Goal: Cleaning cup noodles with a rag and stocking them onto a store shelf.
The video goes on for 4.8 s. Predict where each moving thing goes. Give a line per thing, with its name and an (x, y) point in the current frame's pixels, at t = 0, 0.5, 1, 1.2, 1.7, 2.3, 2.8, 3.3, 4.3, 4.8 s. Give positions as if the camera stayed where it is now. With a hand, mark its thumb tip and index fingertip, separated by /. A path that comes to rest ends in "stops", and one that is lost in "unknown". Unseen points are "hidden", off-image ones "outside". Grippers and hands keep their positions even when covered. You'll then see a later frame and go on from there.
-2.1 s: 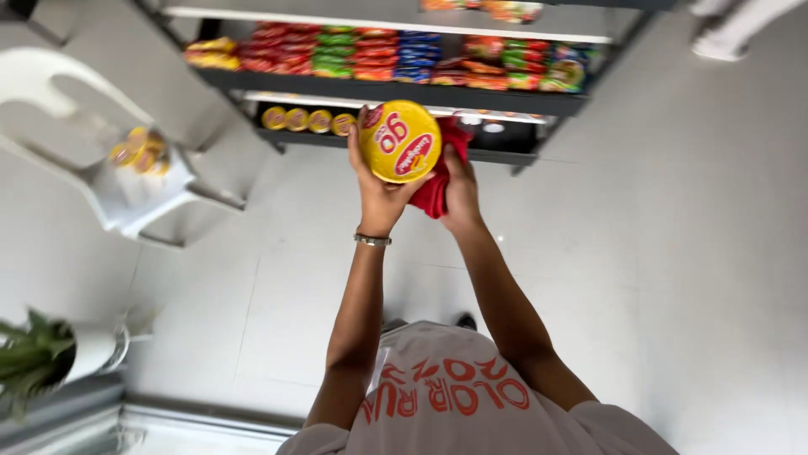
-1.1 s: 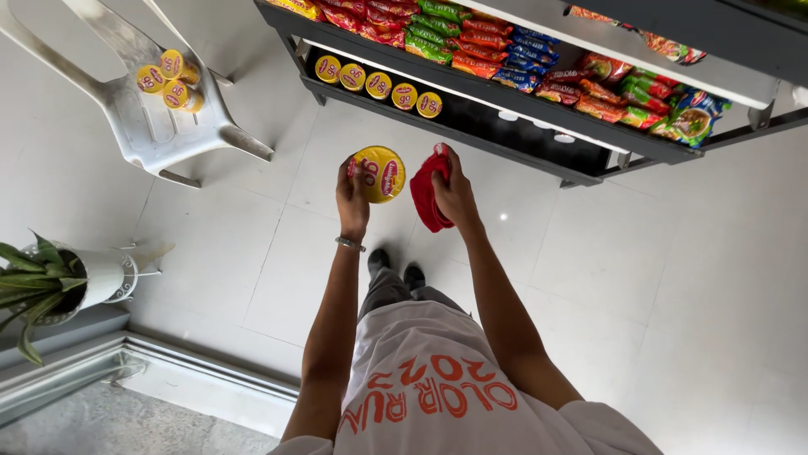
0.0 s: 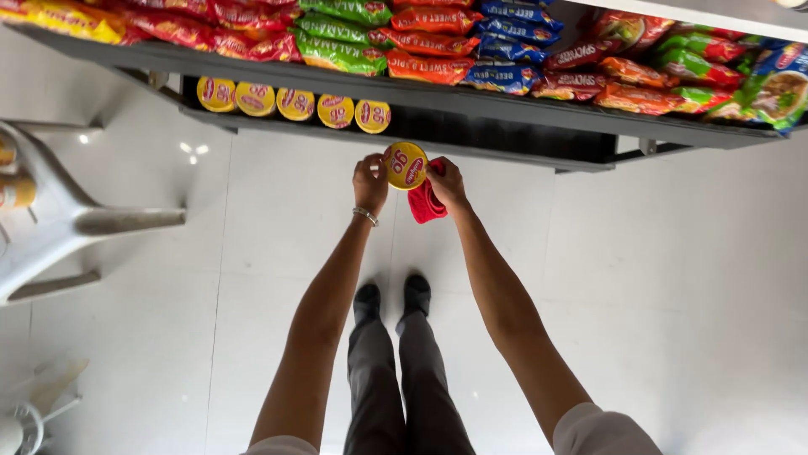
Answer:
red rag: (427, 200) (436, 159) (433, 158) (436, 168) (330, 277) outside outside outside (12, 202) outside
yellow noodle cup: (405, 166) (425, 127) (421, 128) (424, 138) (424, 138) (424, 138) (424, 138) (424, 138) (424, 138) hidden
yellow noodle cup: (13, 192) (13, 192) (13, 192) (13, 192) (13, 192) (13, 192) (13, 192) (13, 192) (14, 220) outside
left hand: (382, 163)/(383, 154) (410, 152)/(419, 127) (410, 162)/(415, 131) (415, 165)/(412, 138) (305, 264)/(299, 245) outside outside outside (37, 227)/outside (13, 261)/outside
right hand: (421, 169)/(425, 169) (441, 129)/(445, 131) (430, 147)/(434, 123) (425, 164)/(459, 133) (339, 263)/(366, 204) outside outside outside outside/(17, 193) outside

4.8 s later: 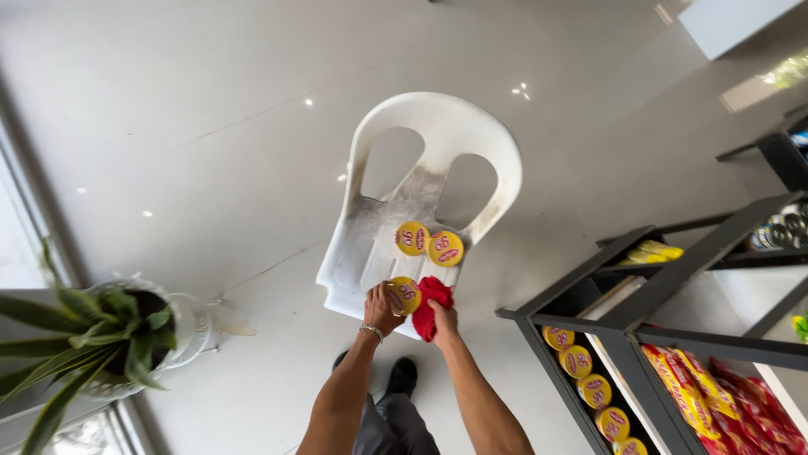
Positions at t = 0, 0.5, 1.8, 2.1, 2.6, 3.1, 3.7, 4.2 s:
red rag: (431, 306) (374, 301) outside outside outside outside outside outside
yellow noodle cup: (401, 296) (327, 346) hidden outside outside outside outside hidden
left hand: (406, 319)/(387, 280) (361, 377)/(318, 300) outside outside outside outside outside unknown
right hand: (421, 293)/(430, 292) (356, 325)/(376, 342) outside outside/(134, 442) outside outside outside outside

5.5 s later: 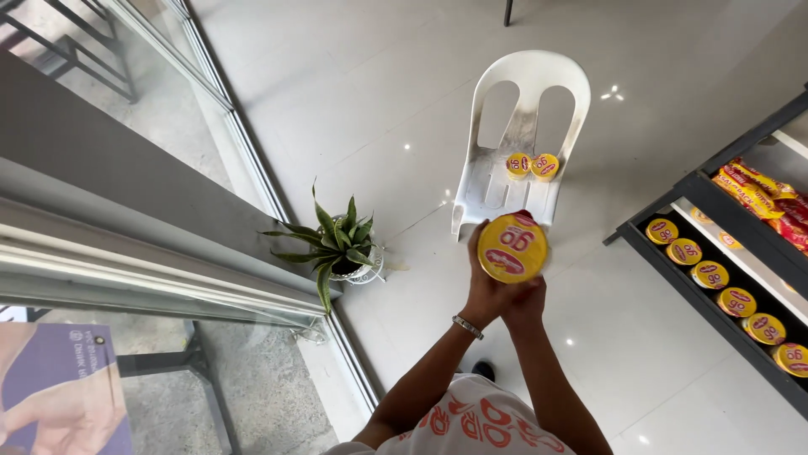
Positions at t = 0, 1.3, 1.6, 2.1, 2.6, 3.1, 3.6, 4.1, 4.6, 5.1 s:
red rag: hidden (458, 221) (460, 222) (485, 255) (645, 276) outside outside outside outside outside
yellow noodle cup: (513, 249) (395, 196) (389, 172) (426, 180) (659, 284) outside outside outside outside outside
left hand: (537, 286)/(483, 223) (429, 227)/(382, 193) (420, 207)/(356, 158) (456, 216)/(404, 167) (652, 328)/(641, 260) outside outside outside outside outside
right hand: (553, 253)/(533, 244) (462, 223)/(458, 220) (476, 216)/(469, 213) (502, 259)/(507, 252) (634, 309)/(644, 252) outside outside outside outside outside

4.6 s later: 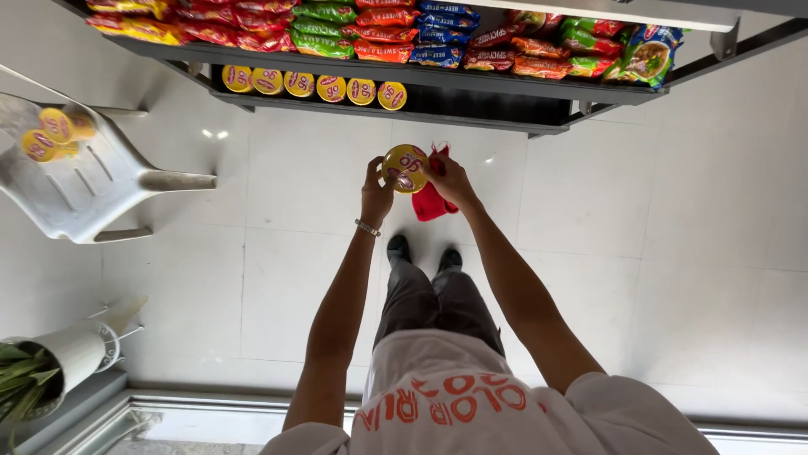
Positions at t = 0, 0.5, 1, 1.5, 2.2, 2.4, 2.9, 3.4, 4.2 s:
red rag: (433, 193) (421, 145) (432, 110) (432, 104) (442, 111) (428, 131) (343, 221) (123, 327) outside
yellow noodle cup: (407, 168) (406, 119) (422, 88) stops
left hand: (395, 173)/(385, 158) (393, 123)/(390, 109) (416, 112)/(416, 92) (416, 114)/(420, 93) (420, 110)/(420, 95) (419, 114)/(419, 122) (309, 219)/(309, 213) (60, 380)/(54, 374) outside
right hand: (419, 167)/(426, 159) (419, 120)/(424, 122) (436, 91)/(437, 91) (429, 85)/(436, 84) (440, 109)/(458, 86) (428, 125)/(447, 102) (359, 197)/(344, 210) (125, 251)/(130, 261) outside

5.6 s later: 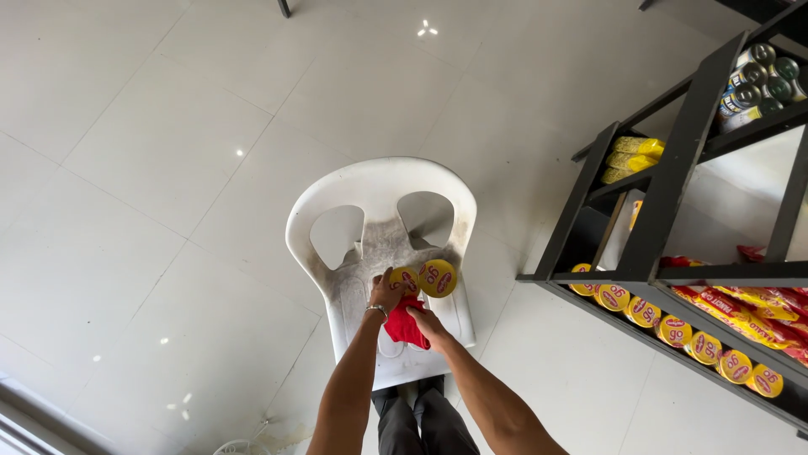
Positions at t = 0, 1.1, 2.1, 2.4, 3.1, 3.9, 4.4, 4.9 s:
red rag: (405, 324) (457, 374) outside outside outside outside outside hidden
yellow noodle cup: (403, 282) (349, 414) outside outside outside hidden hidden hidden
left hand: (409, 282)/(392, 266) (401, 443)/(306, 371) outside outside outside unknown
right hand: (400, 305)/(407, 313) (500, 318)/(484, 299) outside outside outside unknown

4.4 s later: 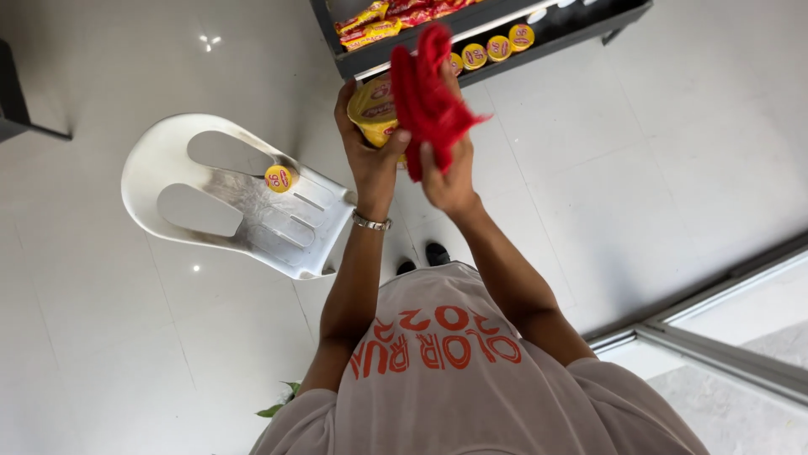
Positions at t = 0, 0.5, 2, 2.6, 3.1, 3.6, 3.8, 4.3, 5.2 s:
red rag: (429, 101) (467, 101) outside outside (706, 29) (686, 50) (686, 34) (595, 51) (557, 42)
yellow noodle cup: (376, 111) (411, 100) (800, 66) (725, 48) (674, 36) (659, 29) (648, 22) (578, 30) (541, 25)
left hand: (408, 134)/(347, 85) (392, 124)/(377, 72) outside (796, 0)/outside (697, 54)/(640, 31) (660, 33)/(643, 13) (644, 23)/(622, 18) (571, 32)/(566, 27) (548, 43)/(538, 26)
right hand: (419, 148)/(411, 134) (458, 121)/(441, 126) outside outside (724, 13)/(722, 21) (664, 25)/(654, 20) (665, 11)/(655, 6) (589, 29)/(589, 26) (550, 26)/(549, 19)

